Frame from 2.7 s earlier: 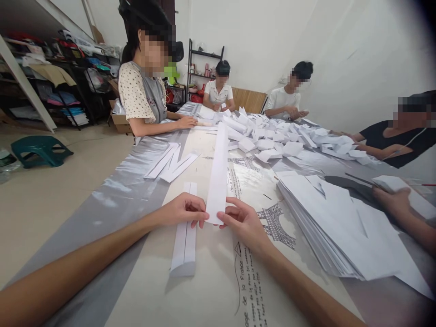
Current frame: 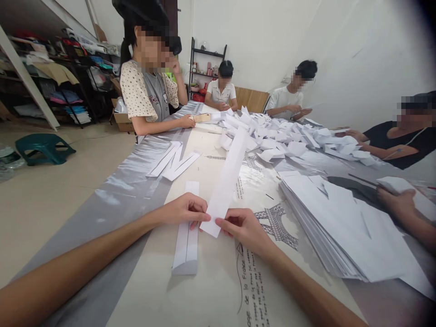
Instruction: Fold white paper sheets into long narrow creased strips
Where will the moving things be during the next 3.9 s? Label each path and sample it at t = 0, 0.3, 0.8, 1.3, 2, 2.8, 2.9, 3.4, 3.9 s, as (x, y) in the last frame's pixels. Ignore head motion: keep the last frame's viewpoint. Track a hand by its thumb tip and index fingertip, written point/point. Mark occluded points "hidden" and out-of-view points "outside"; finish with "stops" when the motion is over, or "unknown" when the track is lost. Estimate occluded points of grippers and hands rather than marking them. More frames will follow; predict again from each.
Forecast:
long folded white paper strip: (227, 181) (230, 178) (231, 179) (230, 180) (223, 184) (220, 187) (221, 187) (220, 190) (219, 191)
right hand: (216, 221)/(221, 232) (216, 220)/(223, 232) (217, 220)/(225, 232) (217, 220)/(229, 233) (217, 218)/(230, 233) (219, 215)/(229, 233) (219, 214)/(229, 233) (219, 213)/(228, 231) (221, 213)/(226, 231)

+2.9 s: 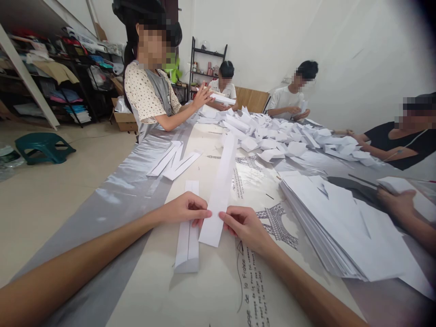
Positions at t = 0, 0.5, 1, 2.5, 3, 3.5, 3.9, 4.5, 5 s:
long folded white paper strip: (221, 186) (220, 189) (220, 190) (215, 201) (214, 205) (215, 206) (214, 209) (214, 212) (215, 214)

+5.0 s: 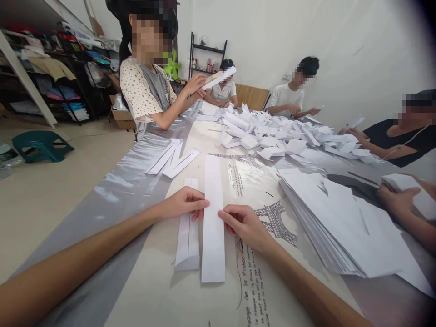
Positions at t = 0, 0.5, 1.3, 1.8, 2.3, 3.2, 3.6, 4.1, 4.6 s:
long folded white paper strip: (214, 212) (214, 215) (215, 220) (215, 221) (215, 224) (213, 229) (214, 231) stops

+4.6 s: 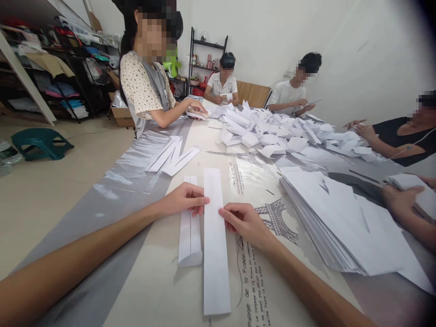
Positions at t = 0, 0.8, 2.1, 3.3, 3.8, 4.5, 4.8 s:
long folded white paper strip: (215, 232) (215, 236) (215, 241) (215, 245) (216, 246) (215, 248) (215, 250)

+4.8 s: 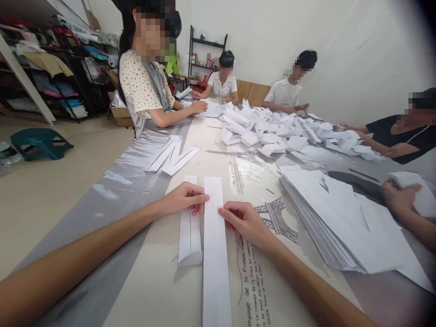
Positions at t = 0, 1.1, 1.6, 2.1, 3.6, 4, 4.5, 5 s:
long folded white paper strip: (215, 249) (217, 250) (216, 253) (216, 254) (215, 257) stops

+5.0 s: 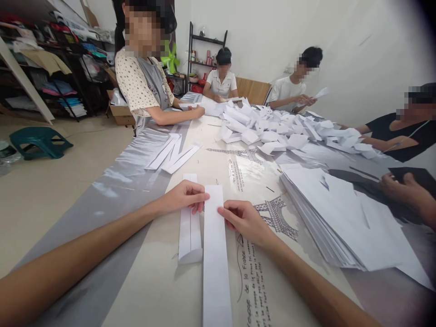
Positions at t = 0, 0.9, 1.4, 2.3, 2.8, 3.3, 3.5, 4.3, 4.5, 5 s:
long folded white paper strip: (215, 257) (216, 258) (215, 259) (218, 260) (221, 261) (224, 261) (226, 260) (233, 243) (235, 239) (232, 227)
left hand: (212, 198)/(200, 209) (211, 196)/(201, 209) (212, 197)/(201, 209) (211, 197)/(200, 209) (211, 197)/(203, 206) (211, 199)/(204, 208) (211, 201)/(204, 210) (204, 183)/(194, 195) (203, 183)/(196, 193) (198, 174)/(194, 185)
right hand: (218, 209)/(231, 225) (219, 209)/(233, 226) (218, 209)/(232, 226) (218, 208)/(232, 226) (218, 209)/(232, 227) (219, 207)/(233, 224) (220, 206)/(233, 223) (220, 206)/(236, 220) (221, 206)/(241, 218) (223, 211)/(235, 225)

